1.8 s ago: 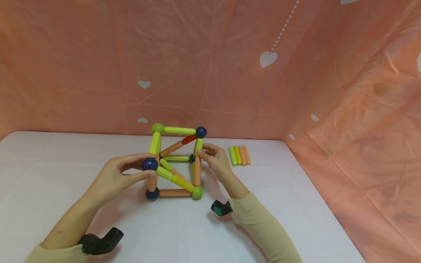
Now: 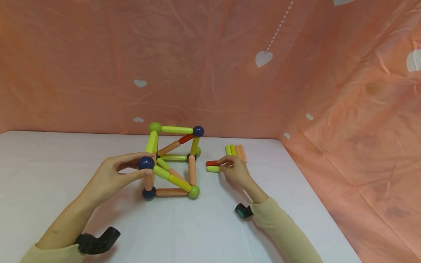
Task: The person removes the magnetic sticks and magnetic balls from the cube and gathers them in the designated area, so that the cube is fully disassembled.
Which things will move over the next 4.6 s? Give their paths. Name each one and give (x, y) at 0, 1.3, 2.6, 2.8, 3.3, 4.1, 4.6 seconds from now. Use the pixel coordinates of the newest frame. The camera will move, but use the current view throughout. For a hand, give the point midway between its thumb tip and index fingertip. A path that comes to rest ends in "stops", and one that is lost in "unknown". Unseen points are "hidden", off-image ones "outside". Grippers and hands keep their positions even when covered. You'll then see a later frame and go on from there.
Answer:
long peach stick: (192, 170) (196, 173) (243, 149) (249, 149) (246, 154) stops
right hand: (215, 166) (191, 183) (242, 153) (247, 152) (246, 158) (221, 166) (194, 184)

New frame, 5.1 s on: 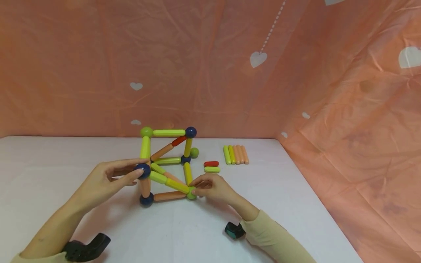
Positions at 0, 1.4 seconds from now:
magnetic stick-and-ball cube frame: (167, 166) (158, 167)
dark blue magnetic ball: (143, 171) (152, 181)
long peach stick: (145, 188) (153, 196)
short lime green stick: (158, 178) (168, 181)
long lime green stick: (145, 148) (139, 162)
left hand: (142, 167) (130, 139)
right hand: (188, 189) (190, 179)

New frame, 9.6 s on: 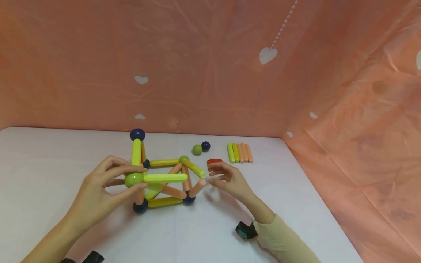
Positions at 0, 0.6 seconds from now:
right hand: (206, 173) (188, 196)

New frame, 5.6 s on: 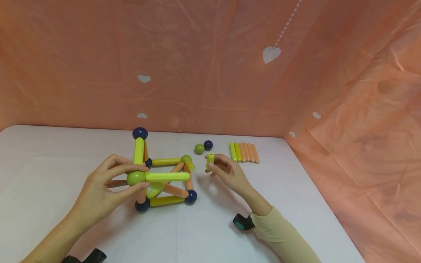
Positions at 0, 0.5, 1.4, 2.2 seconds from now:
short lime green stick: (210, 162) (218, 170) hidden hidden
long yellow stick: (191, 166) (191, 166) (191, 166) (198, 151)
right hand: (205, 164) (216, 173) (194, 165) (191, 153)

